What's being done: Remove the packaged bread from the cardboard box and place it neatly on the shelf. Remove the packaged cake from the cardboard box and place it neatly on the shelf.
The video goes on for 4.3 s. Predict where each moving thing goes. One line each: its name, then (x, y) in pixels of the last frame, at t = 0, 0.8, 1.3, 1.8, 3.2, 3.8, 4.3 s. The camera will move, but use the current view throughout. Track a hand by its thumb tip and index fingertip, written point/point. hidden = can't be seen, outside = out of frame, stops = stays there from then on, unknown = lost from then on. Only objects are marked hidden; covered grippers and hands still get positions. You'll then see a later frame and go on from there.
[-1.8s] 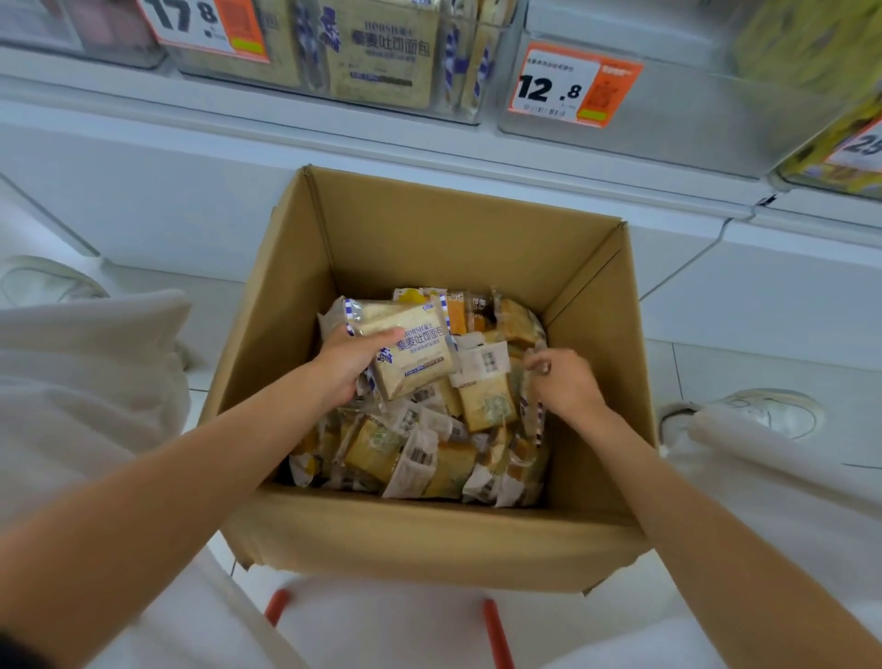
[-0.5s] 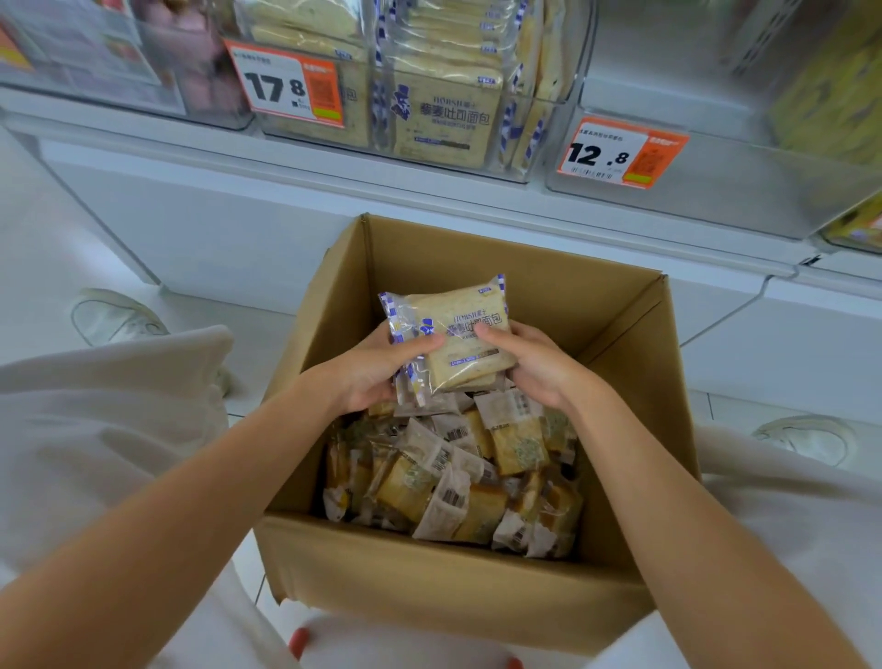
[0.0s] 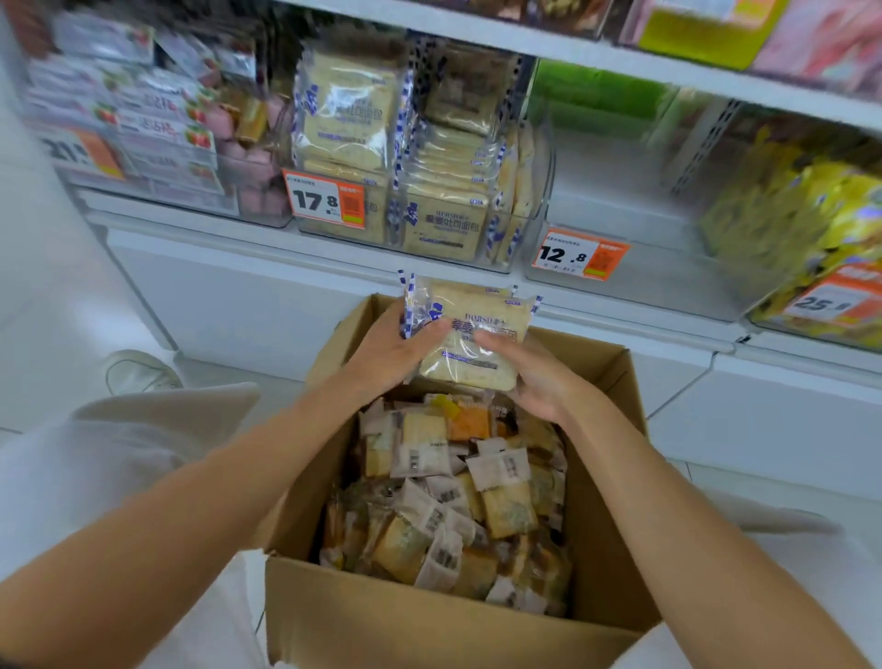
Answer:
pale toast bread packs with blue-white edges: (466, 331) (477, 100) (465, 115) (466, 109) (452, 109) (459, 116) (459, 116)
left hand: (452, 320)/(447, 318) (389, 140)/(390, 101) (390, 139)/(391, 102) (390, 139)/(389, 103) (391, 151)/(394, 117) (430, 418)/(424, 412) (497, 492)/(490, 458)
right hand: (470, 338)/(462, 327) (455, 84)/(487, 100) (453, 95)/(499, 100) (463, 110)/(533, 77) (431, 147)/(439, 98) (509, 445)/(505, 438) (515, 454)/(523, 446)

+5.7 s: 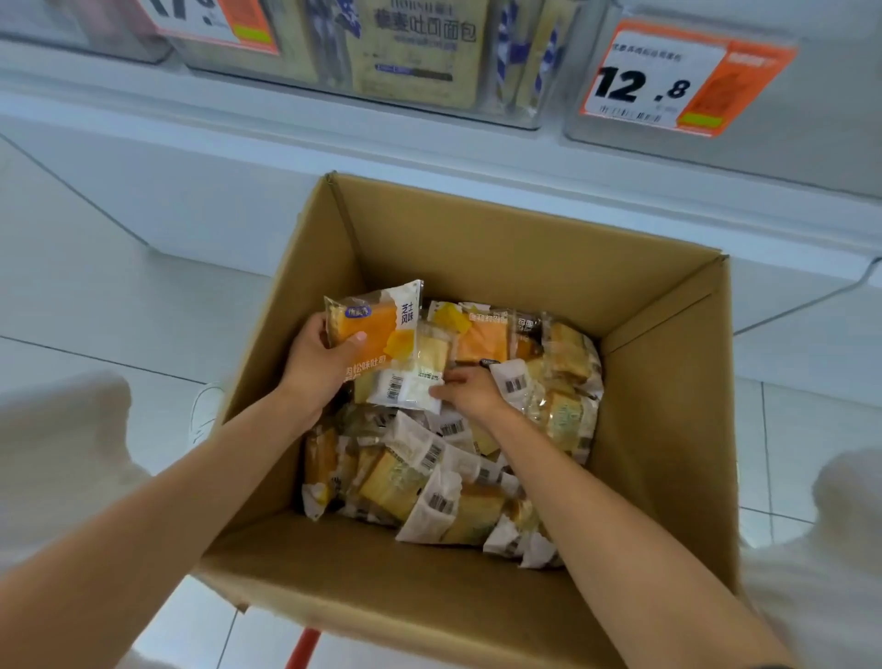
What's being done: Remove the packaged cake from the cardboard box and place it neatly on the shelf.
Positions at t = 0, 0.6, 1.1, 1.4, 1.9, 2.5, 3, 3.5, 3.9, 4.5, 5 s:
orange cake packs: (375, 331) (464, 332) (531, 304) (528, 292) (636, 136) outside outside outside stops
orange cake packs: hidden hidden (463, 332) (463, 332) (463, 332) (463, 332) (463, 332) (463, 332) (463, 332) (447, 345) (450, 367)
left hand: (360, 332)/(351, 316) (479, 325)/(464, 317) (520, 312)/(530, 287) (537, 255)/(542, 259) (648, 38)/(637, 71) outside outside outside (452, 324)/(436, 320) (396, 355)/(392, 345) (390, 365)/(386, 356)
right hand: (430, 391)/(435, 381) (498, 309)/(481, 331) (560, 298)/(580, 245) (550, 275)/(637, 126) (709, 76)/(681, 77) outside outside (769, 24)/outside (544, 377)/(537, 355) (459, 330)/(482, 326) (461, 357)/(457, 349)

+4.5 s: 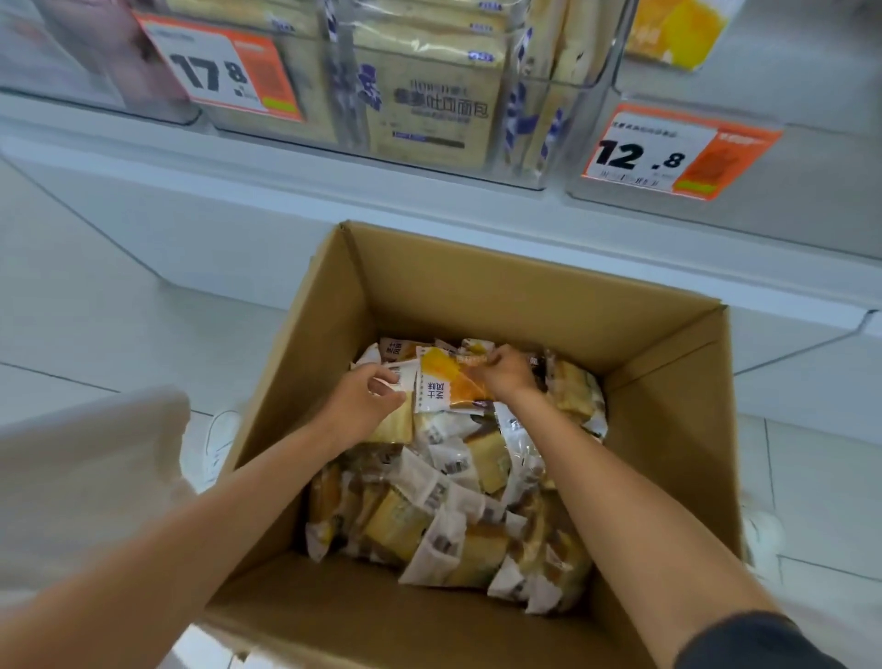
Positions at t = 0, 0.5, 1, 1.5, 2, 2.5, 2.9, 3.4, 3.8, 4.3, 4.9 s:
orange cake packs: (452, 379) (454, 401) (484, 370) (427, 367) (485, 349) (531, 362) (530, 283) (639, 213) outside (665, 48) (685, 17)
left hand: (403, 395)/(399, 385) (397, 406)/(393, 395) (462, 387)/(448, 382) (422, 379)/(397, 361) (456, 327)/(471, 344) (540, 312)/(509, 300) (499, 237)/(518, 278) (617, 97)/(626, 192) outside outside outside
right hand: (464, 367)/(487, 363) (466, 394)/(463, 385) (497, 392)/(491, 386) (551, 382)/(547, 381) (554, 304)/(523, 310) (509, 347)/(515, 215) (612, 235)/(640, 247) (723, 195)/(672, 178) outside (662, 59)/outside (682, 60)/outside

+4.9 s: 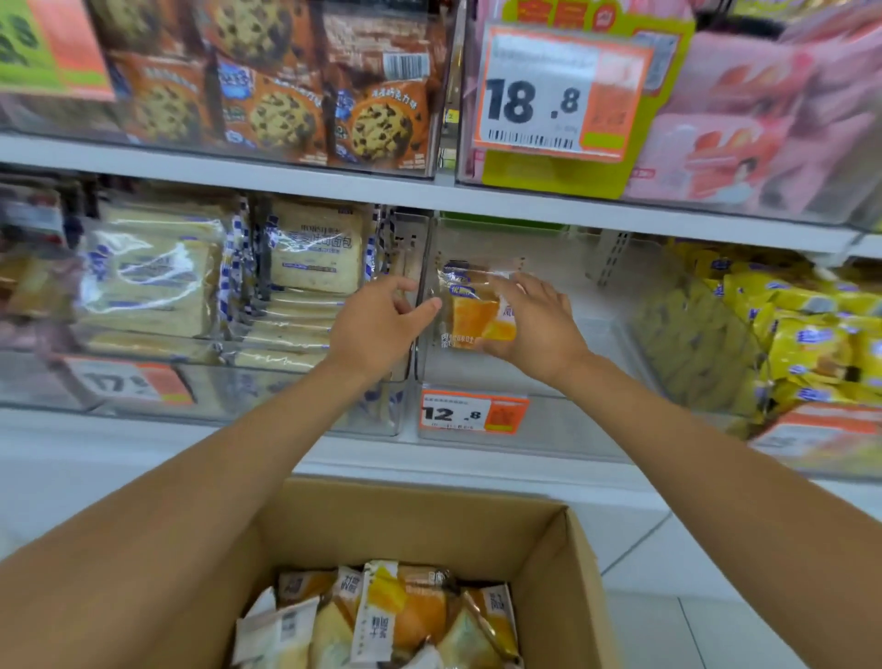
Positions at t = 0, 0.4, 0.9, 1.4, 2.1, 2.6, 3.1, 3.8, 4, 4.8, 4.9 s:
orange cake packs: (400, 612) (400, 612) (400, 612) (385, 632) (323, 603) (280, 619) (278, 625) (384, 537) (409, 513) (492, 338) (487, 339)
left hand: (437, 295)/(419, 284) (398, 494)/(377, 489) (315, 645)/(306, 635) (359, 634)/(354, 609) (307, 610)/(307, 601) (272, 620)/(269, 600) (268, 626)/(266, 609) (382, 593)/(364, 554) (400, 529)/(376, 501) (429, 307)/(417, 291) (429, 308)/(417, 290)
right hand: (475, 345)/(487, 275) (451, 556)/(453, 521) outside/(448, 651) (380, 602)/(379, 575) (410, 603)/(407, 587) (399, 623)/(405, 574) (391, 666)/(397, 615) (409, 535)/(481, 470) (438, 540)/(443, 498) (489, 353)/(509, 321) (478, 342)/(513, 310)

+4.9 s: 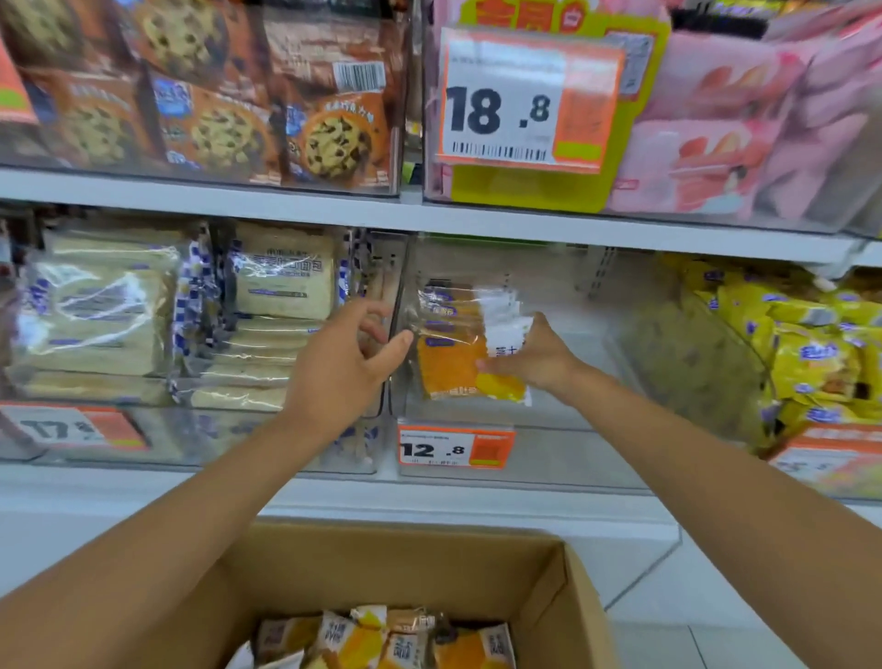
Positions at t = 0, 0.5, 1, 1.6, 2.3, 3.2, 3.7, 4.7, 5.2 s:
orange cake packs: hidden hidden hidden hidden outside outside outside outside (398, 605)
left hand: (405, 334)/(393, 315) (405, 332)/(395, 314) (408, 400)/(389, 399) outside outside outside outside (270, 661)/(275, 665) (381, 618)/(349, 529)
right hand: (462, 367)/(500, 329) (467, 397)/(448, 306) (445, 435)/(455, 417) outside outside outside/(341, 607) outside/(402, 667) outside/(397, 657) (420, 569)/(421, 554)

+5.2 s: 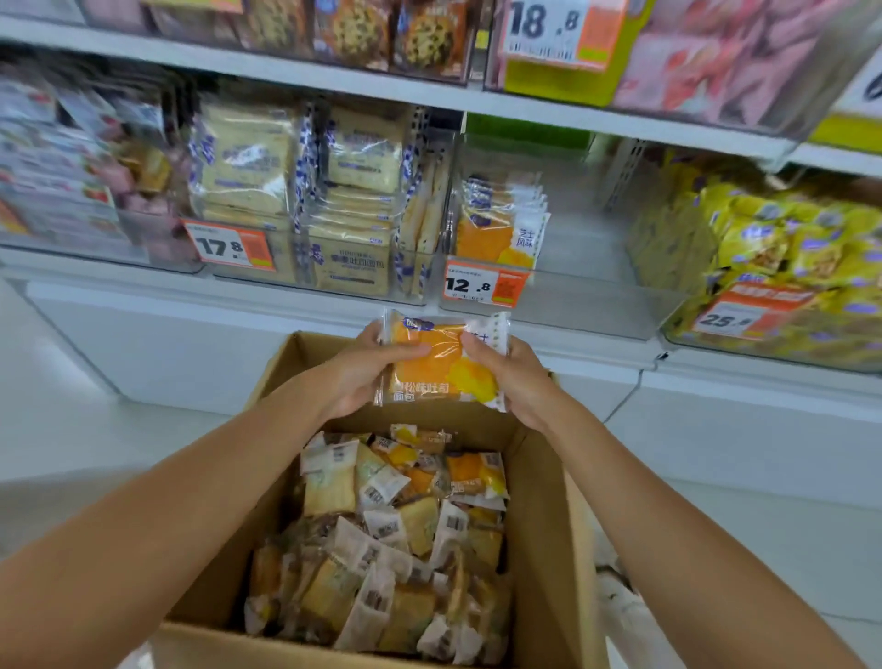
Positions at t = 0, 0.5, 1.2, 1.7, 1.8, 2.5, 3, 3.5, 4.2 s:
orange cake packs: (442, 361) (528, 208) (497, 249) stops
orange cake packs: (419, 480) (419, 480) (419, 480) (419, 480) (419, 480) (416, 476) (380, 434) (368, 442) (355, 446)
left hand: (438, 347)/(409, 329) (517, 163)/(501, 160) (474, 236)/(472, 220) (464, 224)/(463, 221) (458, 264)/(456, 263) (344, 513)/(342, 472) (355, 413)/(371, 420) (355, 430)/(356, 438) (341, 411)/(352, 433)
right hand: (459, 338)/(458, 339) (549, 202)/(553, 186) (503, 265)/(520, 221) (520, 247)/(523, 222) (504, 278)/(501, 264) (420, 493)/(418, 492) (405, 437)/(416, 433) (416, 448)/(417, 439) (403, 431)/(410, 416)

